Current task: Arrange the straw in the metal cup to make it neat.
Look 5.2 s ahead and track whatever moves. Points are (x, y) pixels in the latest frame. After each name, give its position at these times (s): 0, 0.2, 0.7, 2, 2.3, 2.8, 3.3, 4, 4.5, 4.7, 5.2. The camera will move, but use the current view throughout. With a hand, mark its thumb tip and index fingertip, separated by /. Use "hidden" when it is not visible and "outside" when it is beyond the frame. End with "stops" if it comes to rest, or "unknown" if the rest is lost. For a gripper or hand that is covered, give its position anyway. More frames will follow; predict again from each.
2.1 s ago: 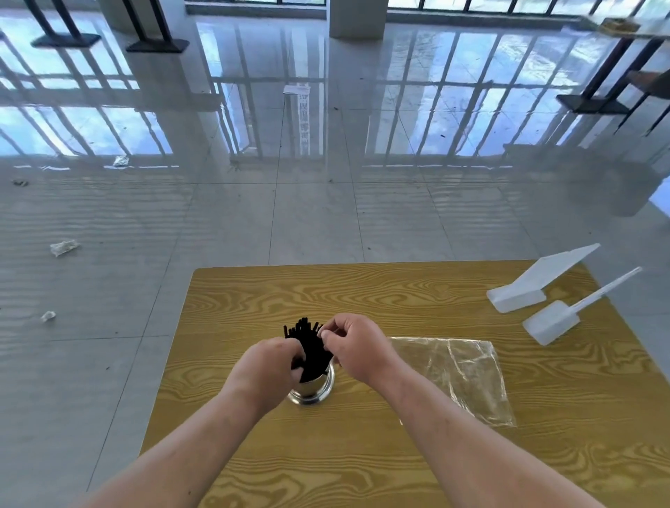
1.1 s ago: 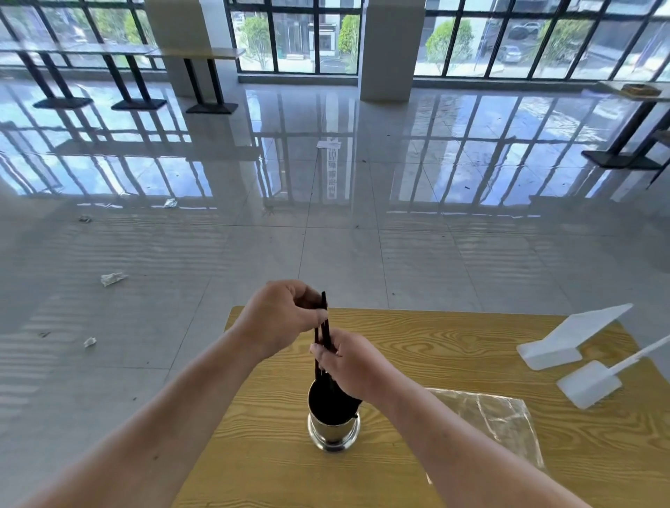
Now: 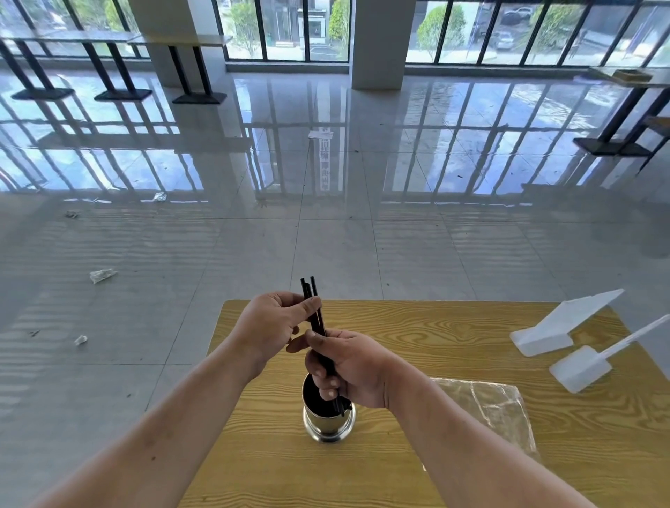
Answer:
small bunch of black straws: (325, 346) (325, 348) (367, 321) (407, 320) (407, 318) (383, 310) (339, 335) hidden hidden hidden hidden
small bunch of black straws: hidden hidden hidden hidden hidden hidden hidden hidden hidden (351, 378) (368, 354)
left hand: (318, 294)/(318, 308) (304, 287)/(309, 300) (333, 293)/(333, 290) (335, 334)/(338, 335) (329, 338)/(337, 340) (332, 345)/(339, 343) (335, 322)/(327, 311) (331, 367)/(327, 354) (331, 385)/(326, 375) (328, 379)/(323, 372) (357, 369)/(350, 346)
right hand: (305, 333)/(291, 351) (307, 336)/(289, 352) (358, 302)/(346, 318) (404, 313)/(391, 321) (408, 303)/(393, 318) (362, 300)/(349, 329) (324, 347)/(338, 364) (364, 362)/(360, 357) (348, 389)/(345, 392) (356, 379)/(354, 385) (373, 334)/(371, 341)

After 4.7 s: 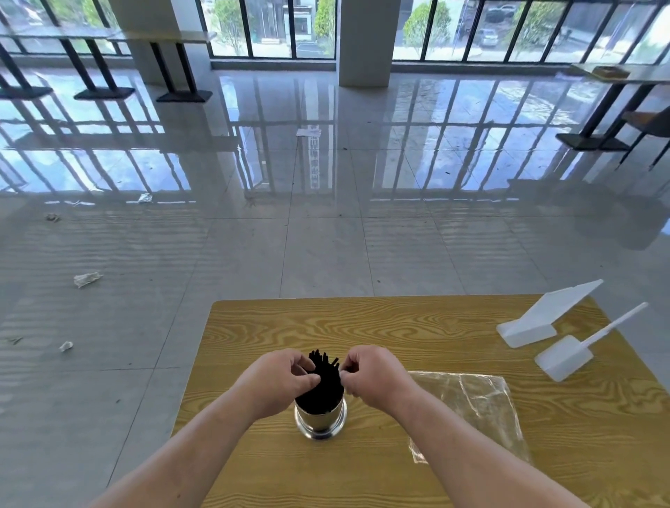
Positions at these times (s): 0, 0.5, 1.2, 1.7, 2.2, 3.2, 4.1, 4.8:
small bunch of black straws: (340, 375) (355, 350) (344, 323) (332, 338) (341, 334) (355, 335) (335, 347) (365, 354)
left hand: (318, 377)/(313, 370) (345, 365)/(339, 343) (352, 336)/(341, 360) (348, 325)/(347, 353) (343, 341)/(344, 343) (327, 322)/(329, 316) (329, 296)/(323, 295) (289, 268)/(286, 273)
right hand: (345, 376)/(343, 381) (361, 330)/(358, 338) (342, 277)/(344, 296) (330, 302)/(318, 313) (339, 303)/(328, 311) (342, 311)/(333, 320) (317, 325)/(312, 334) (351, 338)/(345, 345)

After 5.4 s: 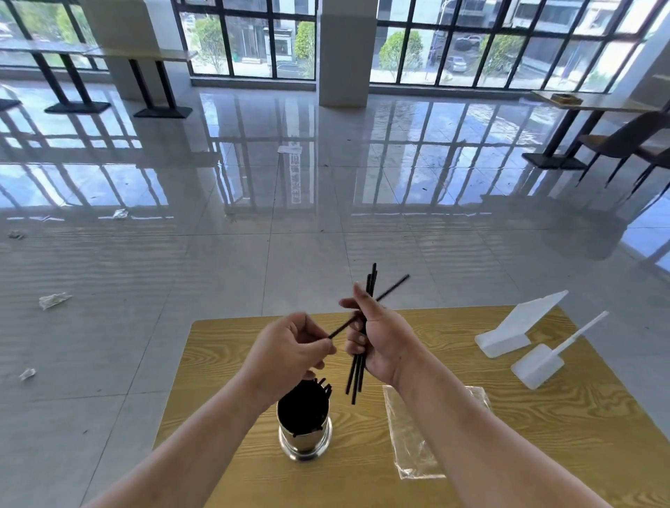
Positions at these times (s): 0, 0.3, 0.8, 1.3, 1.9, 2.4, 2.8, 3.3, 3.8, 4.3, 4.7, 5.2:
small bunch of black straws: (363, 332) (362, 319) (341, 316) (325, 356) hidden hidden hidden hidden hidden hidden hidden hidden
small bunch of black straws: hidden hidden hidden hidden hidden hidden hidden (294, 384) (286, 373) (304, 322) (316, 347) hidden
left hand: (331, 343)/(323, 342) (336, 351)/(327, 353) (310, 301)/(301, 300) (301, 359)/(290, 366) (300, 382)/(286, 357) (309, 372)/(307, 355) (296, 377)/(297, 379) (292, 380)/(295, 378) (282, 357)/(282, 357) (262, 319)/(259, 319) (274, 381)/(270, 369) (330, 371)/(326, 351)
right hand: (353, 283)/(340, 308) (361, 286)/(345, 310) (328, 296)/(313, 315) (305, 342)/(311, 369) (318, 375)/(318, 383) (315, 362)/(328, 384) (319, 366)/(330, 387) (326, 371)/(334, 390) (327, 360)/(335, 384) (312, 308)/(294, 336) (306, 328)/(314, 362) (348, 362)/(352, 362)

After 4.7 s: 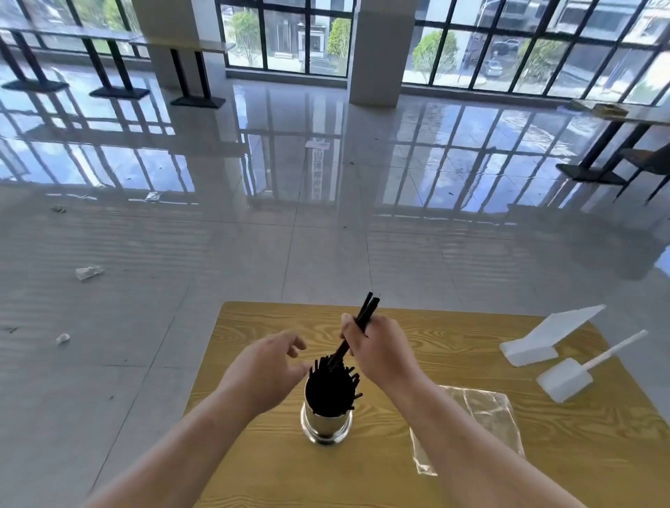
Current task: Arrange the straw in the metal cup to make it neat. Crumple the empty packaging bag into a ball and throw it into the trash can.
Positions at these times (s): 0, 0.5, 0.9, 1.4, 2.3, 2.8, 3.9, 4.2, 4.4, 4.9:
clear plastic packaging bag: (467, 427) (467, 427) (467, 427) (467, 427) (467, 425) (512, 403) (570, 361) (576, 351) (600, 364) outside
left hand: (309, 361)/(306, 350) (362, 359)/(358, 339) (442, 375)/(429, 348) (458, 398)/(445, 366) (463, 435)/(437, 389) (528, 421)/(514, 388) (581, 392)/(541, 341) (569, 367)/(576, 348) (578, 327)/(595, 338) outside
right hand: (345, 314)/(349, 347) (380, 352)/(383, 353) (455, 372)/(459, 371) (495, 393)/(502, 385) (473, 416)/(489, 403) (514, 392)/(513, 382) (586, 382)/(570, 353) (587, 379)/(575, 353) (610, 399)/(582, 385) outside

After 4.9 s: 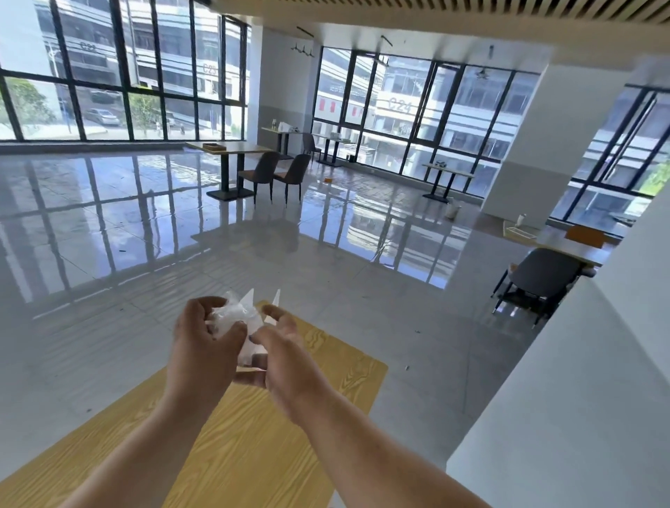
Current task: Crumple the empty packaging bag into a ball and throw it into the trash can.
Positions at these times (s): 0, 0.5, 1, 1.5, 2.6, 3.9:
clear plastic packaging bag: (237, 327) (345, 312) (366, 349) (361, 419) outside outside
left hand: (239, 321)/(224, 303) (350, 328)/(348, 313) (355, 390)/(354, 365) (347, 444)/(341, 419) (353, 448)/(340, 413) (354, 449)/(340, 415)
right hand: (248, 333)/(249, 310) (335, 294)/(337, 293) (357, 355)/(359, 347) (357, 426)/(358, 427) outside outside/(347, 495)

